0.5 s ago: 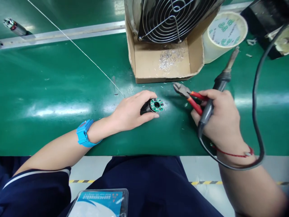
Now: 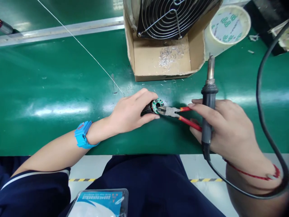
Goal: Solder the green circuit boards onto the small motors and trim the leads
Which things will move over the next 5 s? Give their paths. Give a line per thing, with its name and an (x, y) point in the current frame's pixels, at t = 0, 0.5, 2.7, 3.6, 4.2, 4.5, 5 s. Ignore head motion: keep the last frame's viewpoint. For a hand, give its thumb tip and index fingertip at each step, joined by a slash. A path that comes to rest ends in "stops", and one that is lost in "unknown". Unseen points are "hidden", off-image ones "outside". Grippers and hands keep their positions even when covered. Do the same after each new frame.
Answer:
soldering iron: (209, 105) (222, 77) (220, 88) (219, 84) (229, 86) (243, 107) (214, 108)
red-handled cutters: (180, 115) (192, 79) (187, 87) (189, 82) stops
small motor with green circuit board: (156, 107) (147, 89) outside stops
small motor with green circuit board: hidden hidden hidden outside (109, 69) (133, 99) (164, 121)
left hand: (154, 115)/(155, 100) (152, 98)/(146, 79) unknown
right hand: (185, 123)/(186, 106) (186, 96)/(201, 77) (200, 91)/(202, 80) (197, 90)/(200, 79) (207, 90)/(208, 79) (211, 103)/(213, 86) (176, 111)/(176, 83)

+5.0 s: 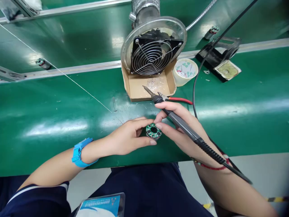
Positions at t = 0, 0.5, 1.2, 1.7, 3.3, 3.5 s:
soldering iron: (177, 121) (174, 123) (157, 119) (186, 137) hidden (193, 98)
small motor with green circuit board: (154, 131) (153, 132) (144, 115) stops
thin solder wire: (61, 72) (61, 72) (61, 72) (96, 77) (93, 84) (93, 84)
left hand: (157, 143)/(160, 128) (158, 144)/(159, 129) (131, 116)/(134, 109) (132, 116)/(142, 108) (142, 120)/(148, 107) (142, 120)/(148, 110)
right hand: (158, 123)/(155, 106) (156, 124)/(150, 113) (152, 118)/(144, 105) (170, 134)/(172, 127) unknown

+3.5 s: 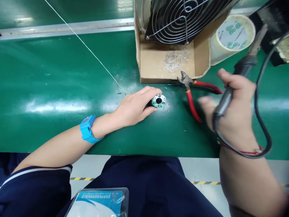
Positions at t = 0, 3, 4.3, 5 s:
soldering iron: (236, 81) hidden (233, 86) (236, 92)
small motor with green circuit board: (158, 101) outside stops
left hand: (151, 108)/(160, 95) (96, 24)/(93, 27) (70, 4)/(80, 25) (115, 81)/(115, 67)

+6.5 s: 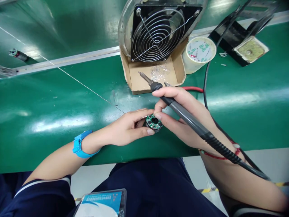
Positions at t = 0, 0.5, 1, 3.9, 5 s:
soldering iron: (183, 113) (186, 110) (165, 116) (227, 101) (190, 111)
red-handled cutters: (178, 89) (178, 89) (178, 89) (178, 89) (171, 114)
small motor with green circuit board: (154, 123) (149, 115) (147, 109) (150, 107) (150, 108)
small motor with green circuit board: outside outside outside (69, 41) (109, 75)
thin solder wire: (63, 71) (63, 71) (67, 42) (52, 63) (52, 63)
left hand: (158, 133)/(161, 122) (154, 126)/(152, 111) (143, 111)/(146, 104) (76, 40)/(65, 26) (150, 115)/(150, 102)
right hand: (157, 113)/(152, 96) (159, 112)/(161, 90) (148, 114)/(148, 98) (201, 99)/(215, 79) (177, 120)/(174, 107)

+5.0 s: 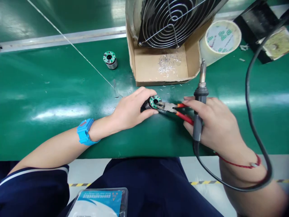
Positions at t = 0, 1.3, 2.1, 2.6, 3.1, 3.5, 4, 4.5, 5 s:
soldering iron: (200, 108) (203, 124) (235, 99) (211, 91) (212, 96) (239, 119) (199, 113) (203, 111) (200, 117)
red-handled cutters: (178, 110) (187, 88) stops
small motor with green circuit board: (154, 102) (146, 102) (129, 87) (64, 10) (19, 6) stops
small motor with green circuit board: (110, 60) (110, 60) (110, 60) (110, 60) (112, 74) (148, 108) (159, 121) (157, 119) (159, 121)
left hand: (153, 111)/(155, 96) (150, 108)/(148, 97) (148, 100)/(143, 80) (80, 24)/(70, 12) (115, 83)/(115, 68) (155, 123)/(155, 105) (166, 136)/(165, 115) (161, 132)/(164, 113) (164, 136)/(164, 118)
right hand: (183, 118)/(182, 103) (191, 120)/(191, 113) (207, 95)/(226, 77) (196, 91)/(209, 73) (197, 93)/(211, 76) (196, 108)/(216, 77) (163, 113)/(165, 83) (166, 104)/(170, 80) (165, 112)/(164, 87)

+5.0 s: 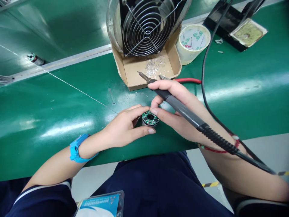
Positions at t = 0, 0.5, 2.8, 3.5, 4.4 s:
soldering iron: (182, 109) (160, 110) (206, 78) (189, 99) (192, 77)
red-handled cutters: (175, 82) (175, 82) (175, 82) (168, 111) (171, 85)
small motor with green circuit board: (150, 119) (147, 109) (145, 106) (144, 109) (92, 54)
left hand: (157, 131)/(156, 116) (144, 117)/(147, 105) (141, 114)/(146, 98) (147, 117)/(144, 105) (101, 58)/(95, 51)
right hand: (154, 109)/(147, 88) (143, 115)/(146, 92) (191, 84)/(194, 59) (175, 117)/(171, 104) (169, 92)/(176, 76)

